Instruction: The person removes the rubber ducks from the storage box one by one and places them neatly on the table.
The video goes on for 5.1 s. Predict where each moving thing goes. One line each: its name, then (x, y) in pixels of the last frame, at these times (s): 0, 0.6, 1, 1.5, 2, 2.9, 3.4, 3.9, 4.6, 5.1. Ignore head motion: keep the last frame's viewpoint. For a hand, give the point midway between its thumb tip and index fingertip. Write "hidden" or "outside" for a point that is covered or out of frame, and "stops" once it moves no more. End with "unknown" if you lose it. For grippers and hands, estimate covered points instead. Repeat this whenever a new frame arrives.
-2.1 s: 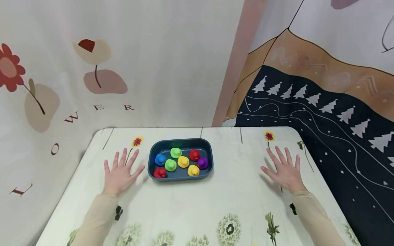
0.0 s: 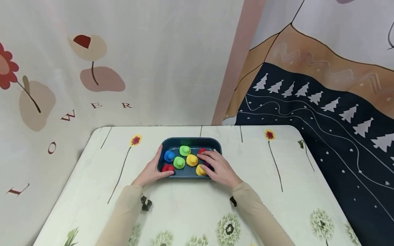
red rubber duck: (168, 169) (168, 169) (168, 169) (169, 170) (169, 170) (179, 163) (194, 160) (208, 157) (225, 153) (232, 151)
right hand: (194, 162) (173, 163) (165, 167) (163, 169) (164, 170) (176, 160) (191, 158) (205, 154) (223, 150) (228, 149)

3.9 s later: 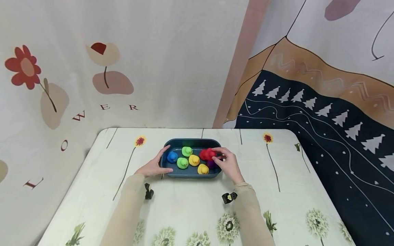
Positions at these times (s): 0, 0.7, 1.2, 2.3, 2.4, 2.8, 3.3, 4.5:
red rubber duck: (211, 154) (226, 151) (232, 151) (236, 150) stops
right hand: (207, 154) (224, 150) (228, 150) (232, 149) (232, 148) (230, 146) (220, 151) (200, 163)

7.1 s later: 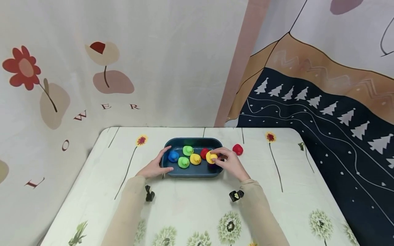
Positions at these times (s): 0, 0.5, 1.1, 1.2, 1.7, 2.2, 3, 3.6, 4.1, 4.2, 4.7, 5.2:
yellow rubber duck: (211, 157) (224, 154) (236, 149) (238, 149) (248, 149) stops
right hand: (206, 157) (219, 153) (231, 149) (233, 149) (242, 150) (248, 151) (246, 150) (250, 148) (243, 150) (240, 152) (225, 159) (216, 163)

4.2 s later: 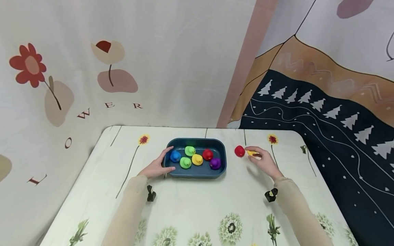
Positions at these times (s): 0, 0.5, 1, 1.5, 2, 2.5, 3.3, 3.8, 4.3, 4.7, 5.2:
purple rubber duck: (215, 163) (215, 163) (215, 163) (215, 163) (215, 163) (214, 164) (212, 165) (214, 163) (219, 161) (227, 160) (240, 160)
right hand: (242, 153) (227, 160) (218, 164) (212, 164) (209, 162) (206, 162) (205, 163) (208, 160) (213, 158) (222, 158) (235, 160)

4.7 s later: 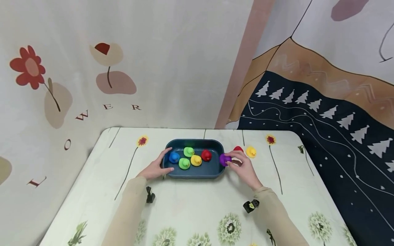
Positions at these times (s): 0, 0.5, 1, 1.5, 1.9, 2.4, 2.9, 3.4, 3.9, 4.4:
purple rubber duck: (225, 160) (238, 160) (250, 161) (260, 160) (265, 158) (264, 154) stops
right hand: (221, 159) (234, 160) (245, 161) (256, 160) (261, 158) (262, 155) (262, 153) (262, 152) (257, 147) (237, 150)

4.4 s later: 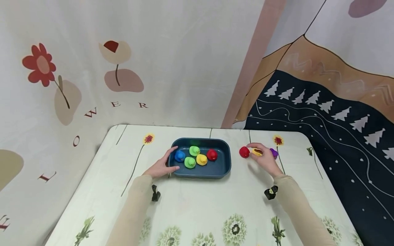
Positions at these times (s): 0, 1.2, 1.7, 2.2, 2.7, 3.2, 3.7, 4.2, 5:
yellow rubber duck: (202, 160) (202, 160) (202, 160) (200, 162) (198, 165) (198, 162) (207, 161) (214, 161) (232, 160)
right hand: (244, 150) (208, 157) (198, 158) (196, 162) (194, 165) (195, 162) (204, 160) (211, 161) (230, 159)

